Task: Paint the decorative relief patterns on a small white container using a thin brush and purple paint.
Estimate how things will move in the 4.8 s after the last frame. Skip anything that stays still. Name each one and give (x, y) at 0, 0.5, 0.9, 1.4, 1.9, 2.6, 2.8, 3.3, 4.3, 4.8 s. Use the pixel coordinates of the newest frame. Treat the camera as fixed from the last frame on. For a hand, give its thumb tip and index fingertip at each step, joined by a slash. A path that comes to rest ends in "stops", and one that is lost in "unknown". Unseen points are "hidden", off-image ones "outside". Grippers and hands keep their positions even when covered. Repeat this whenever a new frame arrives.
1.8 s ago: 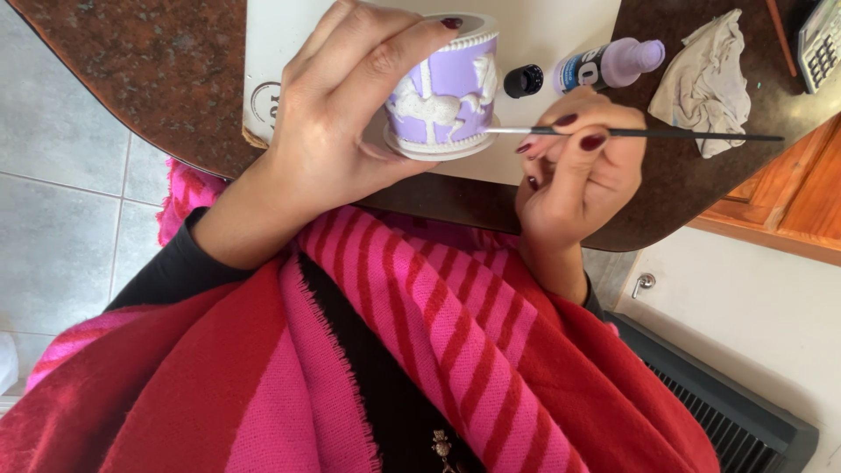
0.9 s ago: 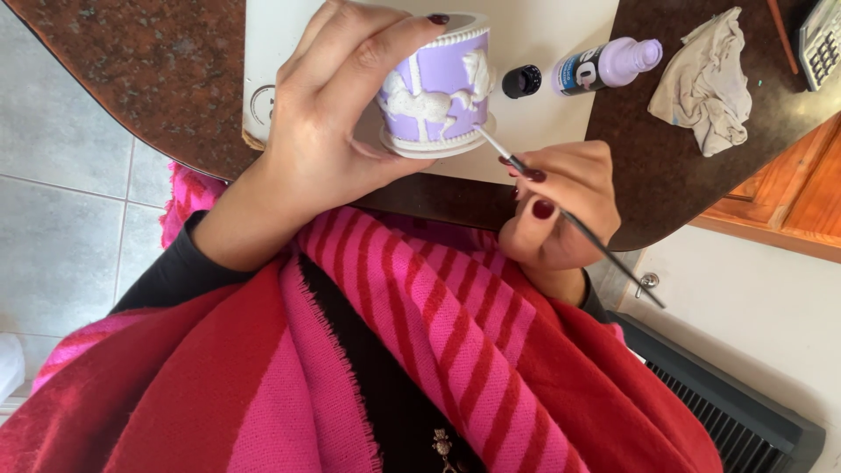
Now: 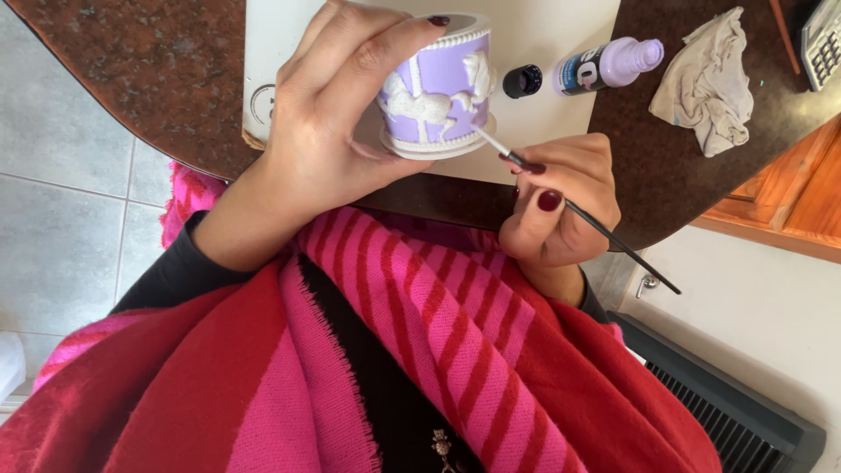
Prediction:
small white and purple container with horse relief: (435, 88) (433, 88) (430, 84) (427, 83) (427, 85) (428, 85) (429, 84) (422, 100) (421, 98) (417, 93)
thin black-handled paintbrush: (576, 209) (581, 197) (591, 198) (554, 206) (552, 207) (563, 202) (632, 208) (778, 13) (766, 12) (618, 213)
left hand: (439, 133)/(423, 33) (434, 136)/(421, 36) (427, 136)/(415, 33) (426, 120)/(403, 27) (422, 122)/(404, 29) (420, 129)/(405, 33) (424, 131)/(406, 34) (422, 148)/(420, 55) (423, 144)/(417, 53) (430, 138)/(396, 44)
right hand: (543, 183)/(535, 165) (555, 173)/(540, 153) (564, 177)/(558, 155) (522, 178)/(526, 159) (517, 175)/(520, 159) (532, 172)/(529, 155) (610, 192)/(593, 165) outside/(738, 26) (777, 0)/(726, 9) (575, 174)/(585, 187)

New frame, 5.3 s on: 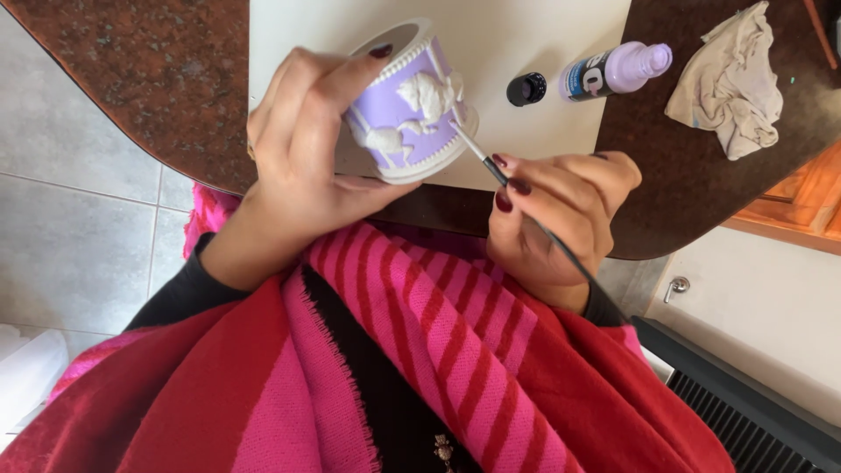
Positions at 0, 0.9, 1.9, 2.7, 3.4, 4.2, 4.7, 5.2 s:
small white and purple container with horse relief: (410, 102) (416, 103) (420, 105) (421, 106) (425, 108) (436, 100) (424, 101) (426, 103)
thin black-handled paintbrush: (548, 233) (537, 222) (539, 224) (545, 229) (557, 219) outside outside (839, 14)
left hand: (433, 141)/(376, 60) (440, 152)/(368, 84) (437, 162)/(376, 88) (438, 161)/(376, 89) (441, 163)/(381, 91) (410, 143)/(445, 32) (404, 142)/(422, 37) (408, 148)/(418, 43)
right hand: (502, 185)/(519, 190) (493, 190)/(515, 193) (496, 187)/(514, 190) (497, 191)/(516, 200) (508, 185)/(535, 193) outside outside (814, 1)/outside

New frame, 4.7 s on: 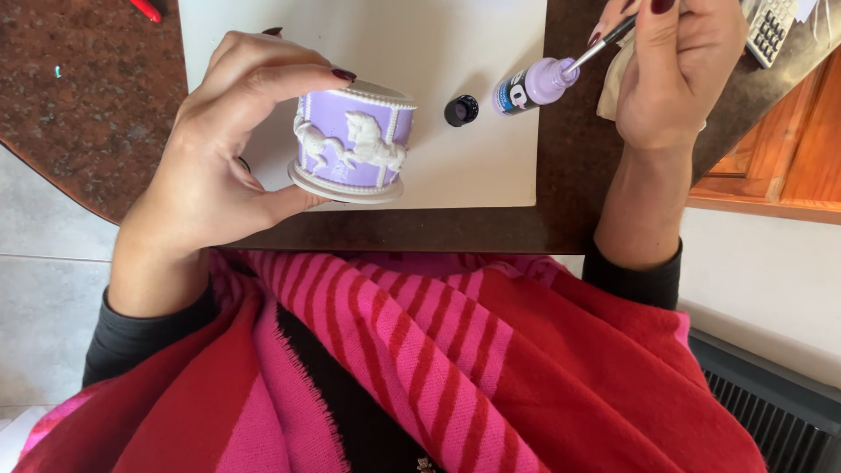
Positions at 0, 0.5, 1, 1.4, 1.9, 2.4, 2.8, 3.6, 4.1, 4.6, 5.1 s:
thin black-handled paintbrush: (649, 9) (721, 20) (535, 94) (526, 91) (534, 96) (534, 102) (536, 111) (543, 124) (477, 255) (475, 247) (499, 253)
left hand: (343, 179)/(337, 86) (347, 184)/(334, 92) (340, 192)/(343, 88) (338, 184)/(334, 91) (342, 184)/(336, 91) (339, 184)/(340, 92) (339, 182)/(343, 91) (338, 180)/(338, 89) (357, 191)/(335, 97) stops
right hand: outside/(627, 17) (698, 11)/(706, 6) (462, 145)/(453, 124) (452, 139)/(446, 123) (461, 141)/(453, 125) (459, 146)/(453, 126) (449, 152)/(448, 131) (491, 139)/(487, 129) (447, 230)/(456, 220) (446, 222)/(452, 211) (466, 224)/(470, 218)

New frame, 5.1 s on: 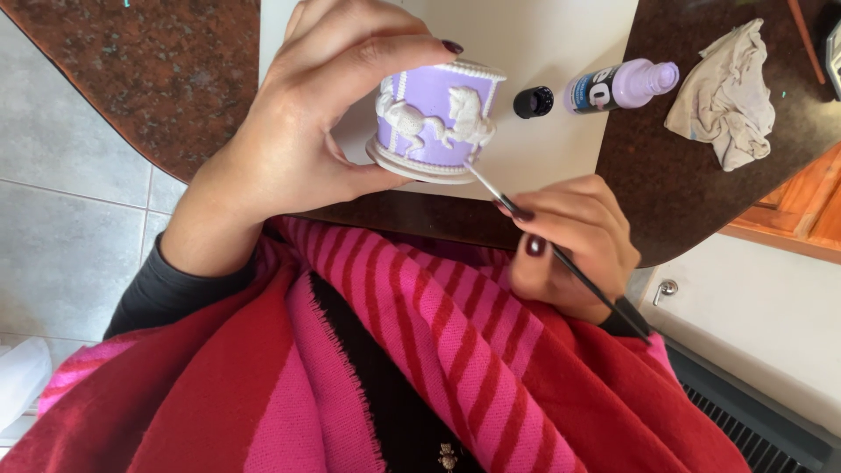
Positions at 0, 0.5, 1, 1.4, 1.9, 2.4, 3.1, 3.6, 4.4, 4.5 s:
small white and purple container with horse relief: (434, 120) (431, 129) (431, 127) (434, 128) (441, 125) (442, 127) (440, 133) (426, 135) stops
thin black-handled paintbrush: (559, 252) (580, 237) (621, 237) (826, 97) (805, 39) (796, 38) (785, 45) (593, 9) (584, 14) (586, 12)
left hand: (417, 165)/(428, 64) (429, 169)/(440, 77) (419, 169)/(434, 74) (417, 165)/(441, 76) (432, 167)/(446, 78) (430, 168)/(446, 80) (444, 170)/(437, 20) (436, 178)/(414, 20) (429, 176)/(416, 26) (428, 177)/(415, 27)
right hand: (527, 217)/(532, 212) (522, 194)/(507, 193) (582, 200)/(545, 205) (803, 117)/(795, 100) (798, 44)/(759, 37) (795, 48)/(745, 53) (789, 44)/(762, 34) (542, 46)/(522, 49) (540, 43)/(528, 60) (550, 45)/(528, 56)

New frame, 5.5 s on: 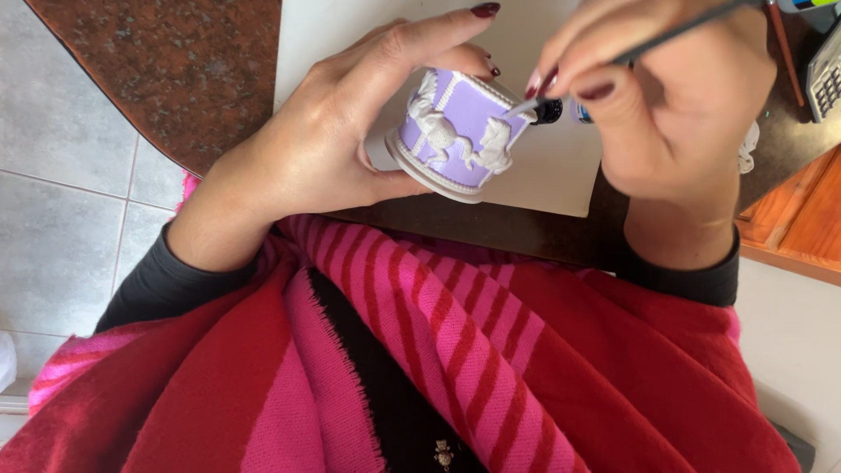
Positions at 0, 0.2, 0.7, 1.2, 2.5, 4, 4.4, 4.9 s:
small white and purple container with horse relief: (459, 133) (457, 134) (464, 136) (466, 134) (466, 136) (433, 135) (440, 131) (450, 127)
thin black-handled paintbrush: (650, 43) (670, 77) (701, 155) (696, 152) (689, 141) (713, 219) (777, 200) (809, 82)
left hand: (451, 174)/(466, 22) (454, 175)/(465, 27) (452, 174)/(465, 27) (457, 173)/(460, 24) (465, 174)/(479, 33) (403, 167)/(416, 95) (408, 163)/(438, 82) (424, 159)/(449, 67)
right hand: (601, 74)/(561, 82) (596, 95)/(570, 96) (615, 140)/(619, 121) (607, 153)/(614, 123) (598, 141)/(599, 110) (696, 230)/(696, 211) (769, 227)/(765, 202) (826, 66)/(808, 66)

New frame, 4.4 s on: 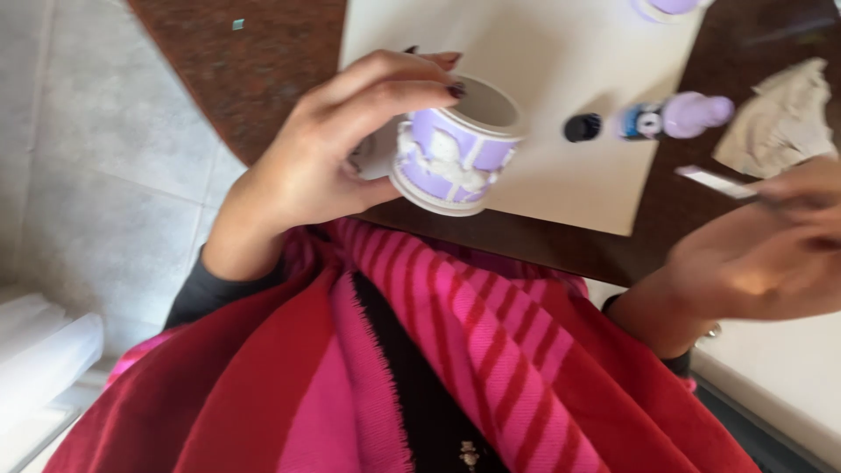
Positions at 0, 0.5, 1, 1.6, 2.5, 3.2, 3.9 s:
thin black-handled paintbrush: (802, 214) (835, 97) (821, 86) (838, 209) (607, 275) (613, 275) (623, 275)
left hand: (429, 175)/(452, 102) (444, 172)/(464, 90) (447, 170)/(462, 89) (439, 173)/(462, 84) (441, 178)/(456, 101) (442, 180)/(457, 103) (444, 178)/(461, 106)
right hand: (792, 241)/(791, 217) outside/(834, 82) (833, 71)/(807, 92) (788, 198)/outside (510, 233)/(560, 208) (514, 234)/(562, 207) (521, 235)/(564, 205)

